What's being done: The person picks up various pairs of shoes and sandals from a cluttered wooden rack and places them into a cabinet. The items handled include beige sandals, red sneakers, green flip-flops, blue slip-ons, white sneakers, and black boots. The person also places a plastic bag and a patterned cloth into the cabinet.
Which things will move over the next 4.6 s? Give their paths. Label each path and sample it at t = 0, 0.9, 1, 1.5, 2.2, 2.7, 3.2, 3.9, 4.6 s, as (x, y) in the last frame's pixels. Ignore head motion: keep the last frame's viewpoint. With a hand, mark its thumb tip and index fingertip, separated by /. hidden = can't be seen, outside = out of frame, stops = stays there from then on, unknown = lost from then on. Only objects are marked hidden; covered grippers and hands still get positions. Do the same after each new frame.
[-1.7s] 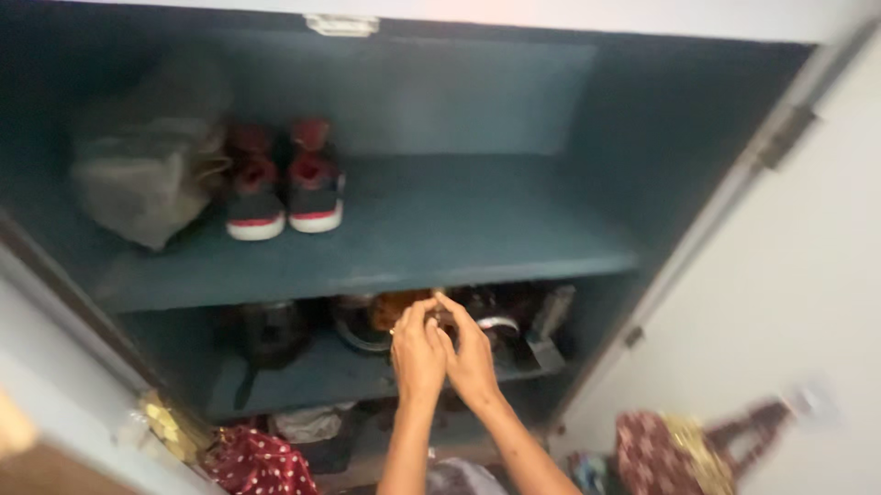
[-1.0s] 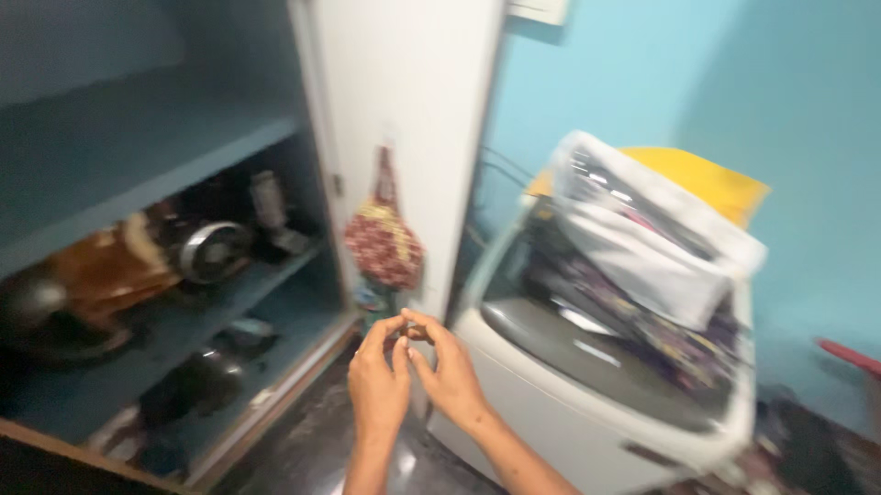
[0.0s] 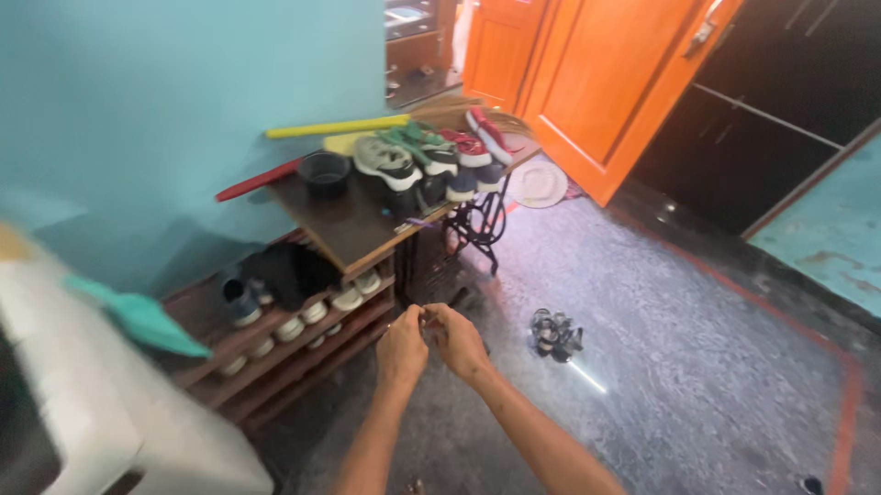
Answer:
pair of red sneakers: (478, 142) (478, 142) (478, 142) (478, 142) (467, 122) (464, 126) (459, 138) (457, 134) (471, 119)
pair of green flip-flops: (417, 139) (417, 139) (417, 139) (417, 139) (417, 139) (417, 139) (397, 149) (402, 111) (430, 91)
left hand: (417, 320)/(419, 313) (495, 189)/(494, 181) (496, 179)/(495, 172) (483, 146)/(473, 134) (480, 145)/(464, 128) (462, 138)/(458, 130) (411, 136)/(389, 139) (405, 104)/(392, 103) (429, 77)/(418, 76)
right hand: (436, 327)/(425, 310) (496, 200)/(492, 182) (496, 191)/(491, 174) (491, 155)/(488, 143) (485, 130)/(480, 130) (461, 147)/(469, 138) (460, 154)/(462, 142) (462, 147)/(461, 140) (472, 140)/(474, 133)

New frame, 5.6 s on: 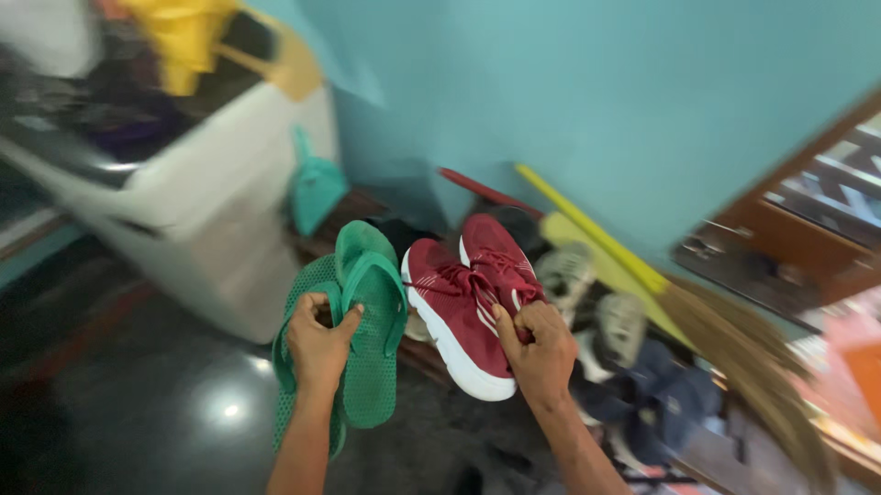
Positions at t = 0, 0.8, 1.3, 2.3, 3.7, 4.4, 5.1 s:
pair of red sneakers: (475, 298) outside outside outside outside outside outside
pair of green flip-flops: (344, 337) outside outside outside outside outside outside
left hand: (360, 308)/(337, 304) outside outside outside outside outside outside
right hand: (497, 309)/(523, 333) outside outside outside outside outside outside

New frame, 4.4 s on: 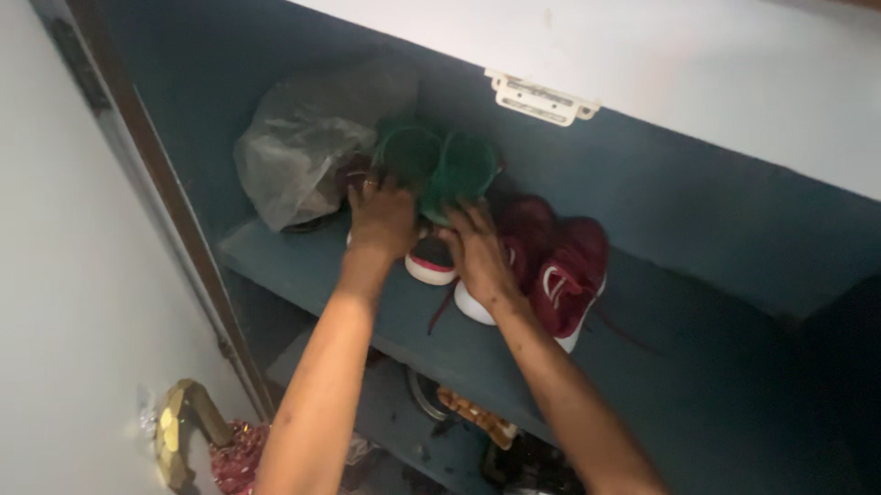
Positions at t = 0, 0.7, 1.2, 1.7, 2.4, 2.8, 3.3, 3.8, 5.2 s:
pair of red sneakers: (544, 268) (544, 268) (541, 248) (580, 243) (633, 275) stops
pair of green flip-flops: (436, 168) (454, 158) (457, 152) stops
left hand: (424, 228)/(416, 184) (417, 216)/(419, 180) (397, 225)/(403, 179) (520, 316)/(538, 281) outside unknown
right hand: (444, 232)/(446, 204) (452, 237)/(462, 186) (474, 279)/(507, 228) (516, 326)/(547, 276) outside unknown

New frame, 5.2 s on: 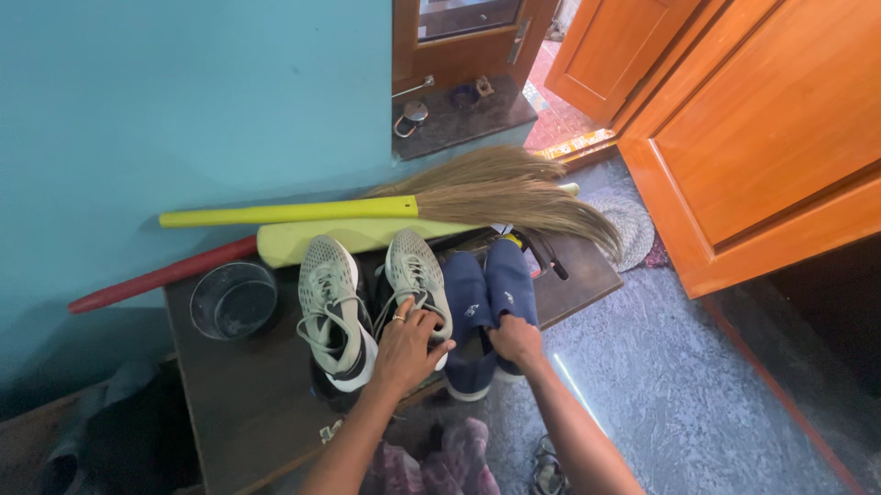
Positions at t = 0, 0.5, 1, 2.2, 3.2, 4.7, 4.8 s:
pair of blue slip-on shoes: (490, 313) (552, 264) (341, 300) hidden hidden hidden hidden
left hand: (452, 345)/(437, 323) (473, 329)/(453, 305) (336, 401)/(277, 346) unknown
right hand: (491, 329)/(504, 326) (564, 282)/(581, 284) (392, 307)/(418, 299) unknown

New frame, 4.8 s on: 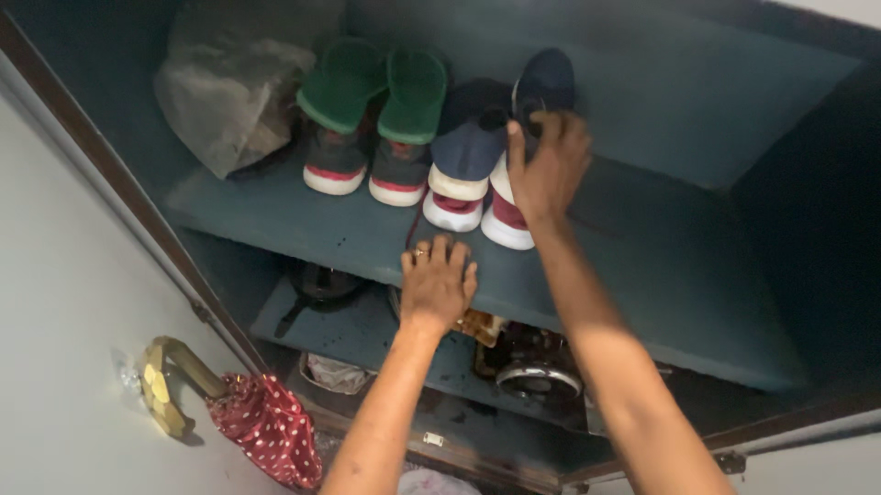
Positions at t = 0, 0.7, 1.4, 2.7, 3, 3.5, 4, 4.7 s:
pair of blue slip-on shoes: (501, 131) (620, 138) stops
left hand: (473, 268)/(463, 252) (496, 306)/(502, 289) outside unknown
right hand: (511, 127)/(536, 117) (516, 326)/(529, 305) outside unknown

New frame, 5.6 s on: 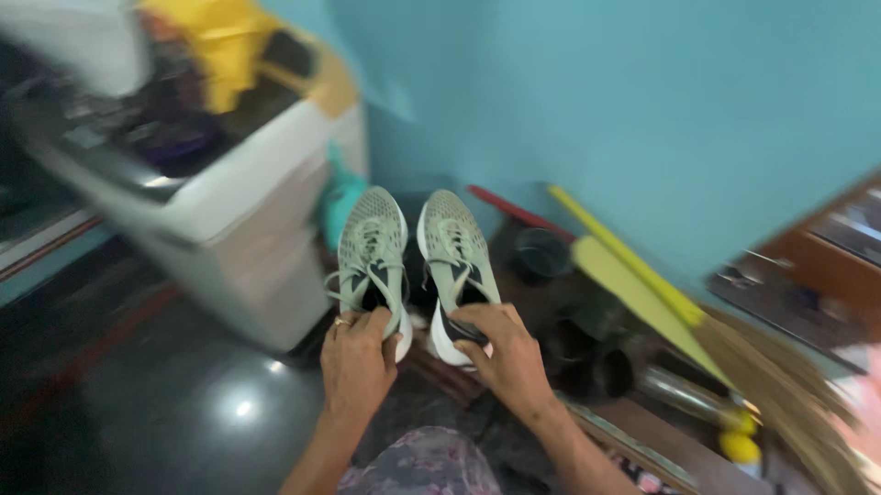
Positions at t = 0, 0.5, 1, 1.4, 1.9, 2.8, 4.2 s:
grey-white lace-up sneaker: (373, 268) outside outside outside outside outside outside
grey-white lace-up sneaker: (457, 272) (8, 314) outside outside outside outside outside
left hand: (395, 338)/(385, 328) (18, 418)/outside outside outside outside outside outside
right hand: (456, 348)/(454, 315) (82, 381)/(39, 355) outside outside outside outside outside

